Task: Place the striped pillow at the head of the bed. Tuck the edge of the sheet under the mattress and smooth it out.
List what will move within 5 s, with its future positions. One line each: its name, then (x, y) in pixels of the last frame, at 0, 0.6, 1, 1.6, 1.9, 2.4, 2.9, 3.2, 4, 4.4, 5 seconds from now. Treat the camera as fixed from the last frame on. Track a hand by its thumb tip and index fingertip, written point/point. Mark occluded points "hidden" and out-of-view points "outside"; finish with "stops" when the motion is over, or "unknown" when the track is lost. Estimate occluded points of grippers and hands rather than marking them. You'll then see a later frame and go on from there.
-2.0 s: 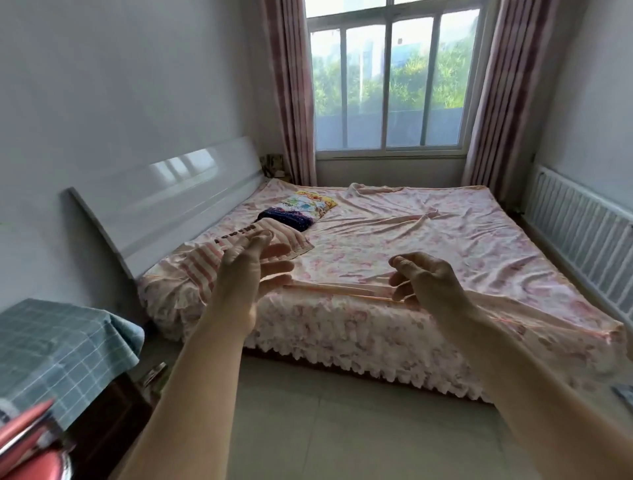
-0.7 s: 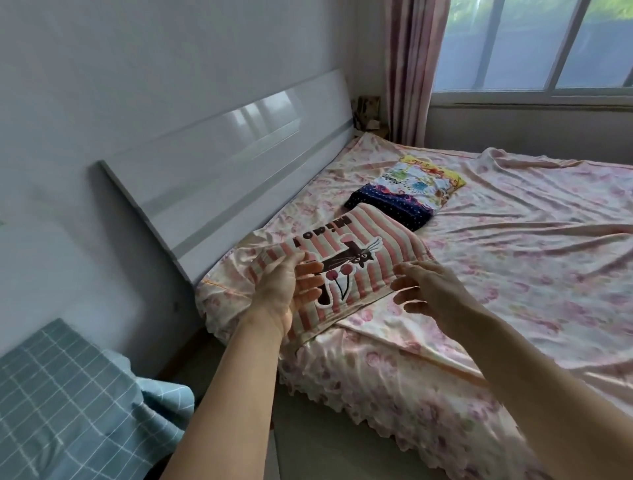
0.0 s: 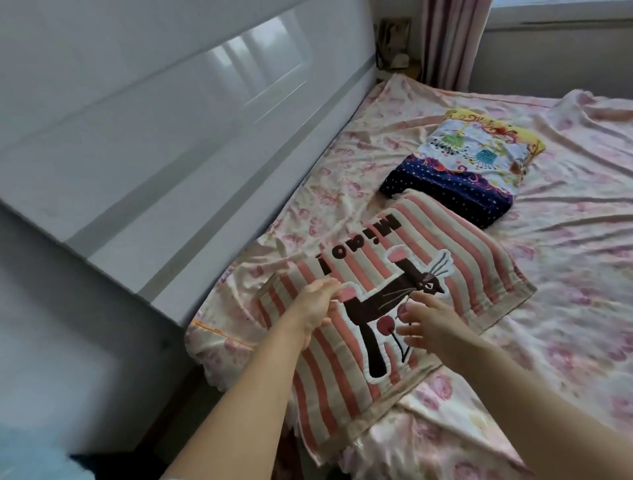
striped cat pillow: (381, 297) (381, 297) (377, 297) (402, 293) (419, 283) (424, 281) (428, 264) (434, 243) (435, 252) stops
pink floral bed sheet: (554, 247) (554, 247) (554, 247) (554, 247) (554, 247) (554, 247) (554, 247) (554, 247) (554, 247) (313, 329) (301, 340)
left hand: (337, 278)/(341, 278) (333, 264)/(322, 256) (348, 257)/(329, 252) (367, 250)/(356, 261) (379, 246)/(371, 248) (373, 235)/(365, 239) (382, 208)/(357, 215) (388, 213)/(365, 210) (318, 357)/(309, 330) (288, 366)/(273, 360) (222, 374)/(221, 366)
right hand: (407, 305)/(409, 294) (405, 293)/(418, 286) (407, 298)/(427, 324) (442, 264)/(446, 273) (472, 241)/(472, 249) (485, 233)/(483, 234) (494, 218)/(494, 222) (476, 208)/(477, 205) (326, 361)/(332, 351) (313, 395)/(317, 378) (296, 426)/(295, 430)

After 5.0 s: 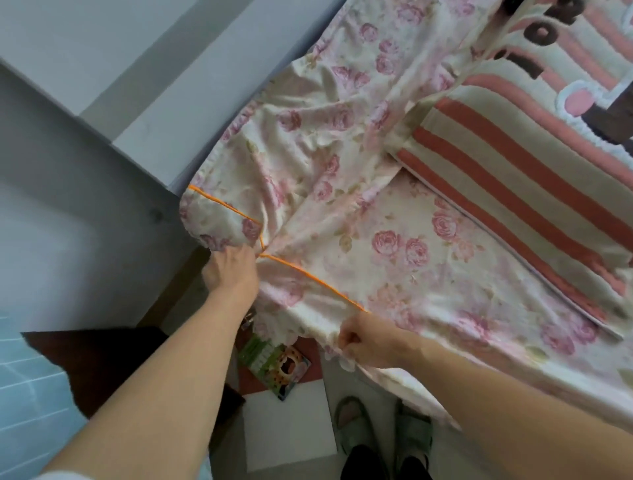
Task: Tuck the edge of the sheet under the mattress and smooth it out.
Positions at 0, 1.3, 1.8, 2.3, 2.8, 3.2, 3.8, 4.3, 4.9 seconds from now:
pink floral bed sheet: (366, 233) (335, 139) (319, 189) (302, 185) (305, 175) (300, 176) (295, 174) (298, 168) (320, 169)
left hand: (241, 267)/(238, 255) (217, 213)/(210, 203) (220, 190)/(186, 191) (193, 186)/(182, 190) (175, 200)/(178, 196) (174, 191)/(169, 192) (173, 200)/(173, 202) (183, 187)/(152, 172) (234, 162)/(212, 172)
right hand: (353, 349)/(352, 355) (288, 190)/(275, 186) (249, 165)/(228, 142) (231, 155)/(226, 144) (231, 150)/(221, 137) (216, 118)/(207, 119) (231, 135)/(223, 138) (216, 112)/(212, 109) (247, 133)/(245, 127)

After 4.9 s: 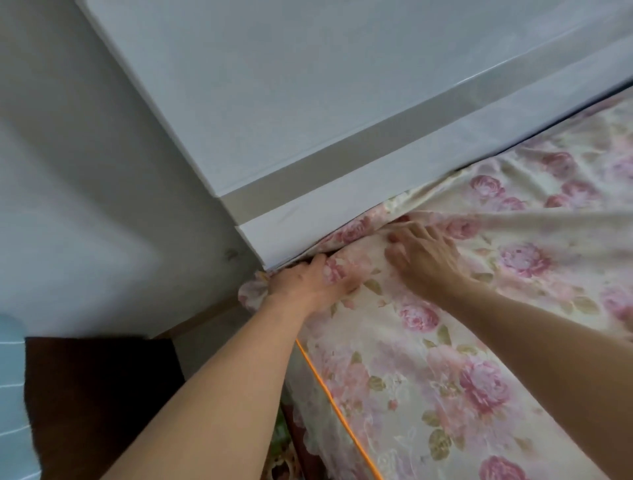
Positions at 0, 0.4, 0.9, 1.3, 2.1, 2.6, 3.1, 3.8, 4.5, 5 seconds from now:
pink floral bed sheet: (465, 341) (505, 324) (535, 314) (559, 283) (548, 256) (496, 275) (507, 291) (500, 327) (554, 328) (582, 269)
left hand: (359, 277)/(320, 256) (393, 249)/(402, 222) (462, 184)/(441, 186) (459, 194)/(466, 193) (465, 231)/(502, 198) (464, 225)/(436, 206) (441, 242)/(440, 222) (400, 275)/(399, 235) (534, 305)/(531, 260) (563, 178)/(554, 179)
right hand: (390, 245)/(387, 230) (488, 220)/(481, 204) (502, 228)/(494, 241) (533, 163)/(512, 208) (513, 118)/(495, 139) (463, 177)/(459, 185) (447, 215)/(440, 193) (572, 252)/(625, 239) (513, 223)/(509, 201) (604, 187)/(590, 184)

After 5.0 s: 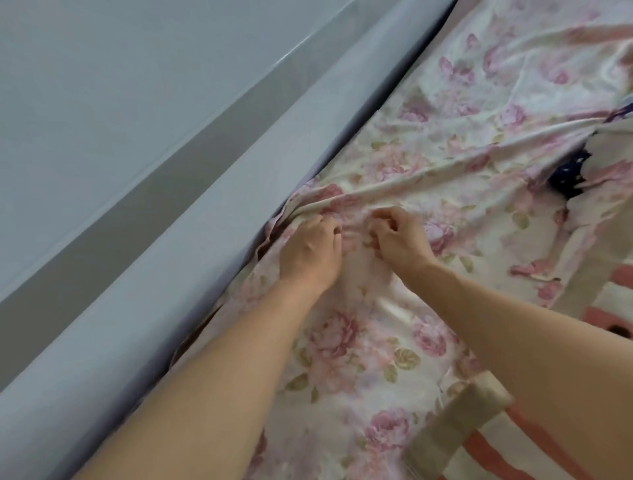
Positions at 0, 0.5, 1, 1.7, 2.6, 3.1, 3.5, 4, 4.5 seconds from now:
pink floral bed sheet: (396, 312) (404, 272) (393, 267) (389, 307) (360, 319) (340, 333) (341, 344) (325, 388) outside
left hand: (337, 227)/(336, 226) (335, 180)/(333, 183) (334, 176)/(325, 172) (308, 237)/(285, 228) (301, 265)/(268, 273) (275, 266)/(255, 293) (294, 336)/(274, 293) (96, 471)/outside outside
right hand: (379, 218)/(370, 217) (399, 188)/(391, 189) (367, 169)/(360, 168) (312, 215)/(304, 196) (260, 233)/(283, 239) (265, 247)/(268, 251) (252, 249)/(263, 256) (175, 403)/(184, 340) (137, 463)/(136, 395)

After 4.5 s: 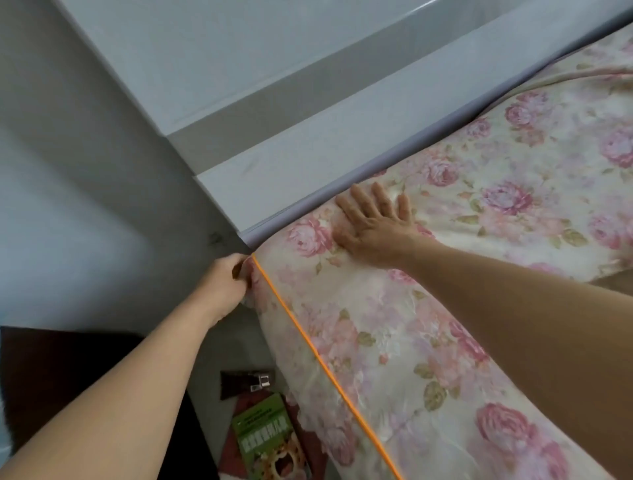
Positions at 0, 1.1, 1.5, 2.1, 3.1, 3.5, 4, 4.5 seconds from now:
pink floral bed sheet: (425, 322) (481, 396) (473, 394) (497, 433) outside outside outside outside
left hand: (241, 273)/(256, 274) (255, 320)/(263, 325) (322, 373)/(331, 372) (309, 383)/(328, 387) outside outside outside outside
right hand: (335, 227)/(339, 191) (294, 412)/(289, 392) (349, 400)/(353, 410) (356, 431)/(351, 410) outside outside outside outside

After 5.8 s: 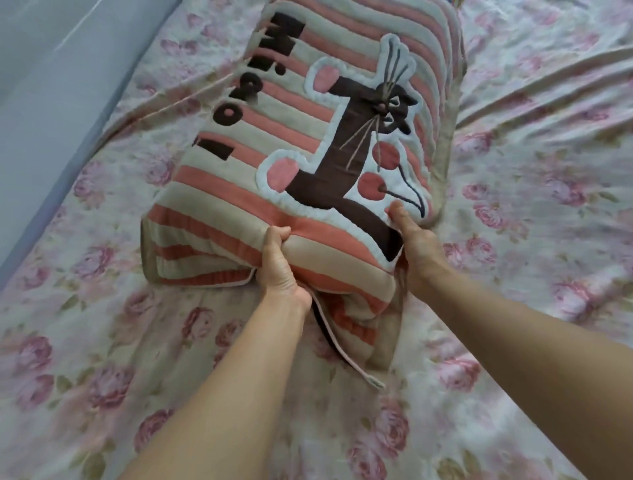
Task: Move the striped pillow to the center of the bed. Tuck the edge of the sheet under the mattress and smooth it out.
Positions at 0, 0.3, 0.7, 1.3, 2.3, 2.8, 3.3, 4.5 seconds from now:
striped cat pillow: (321, 144) (281, 148) (195, 170) (136, 218) (236, 175) (236, 175) (236, 175) hidden
pink floral bed sheet: (485, 238) (485, 238) (485, 238) (485, 238) (453, 269) (470, 286) (548, 322) outside
left hand: (298, 226)/(296, 234) (212, 225)/(221, 221) (97, 254)/(109, 253) (34, 320)/(2, 355) (349, 223)/(342, 195) (461, 264)/(435, 217) (406, 241)/(395, 210) outside/(608, 410)
right hand: (386, 195)/(383, 217) (330, 172)/(331, 174) (221, 198)/(225, 194) (167, 246)/(193, 250) (409, 372)/(376, 343) (409, 216)/(393, 199) (555, 460)/(508, 429) outside

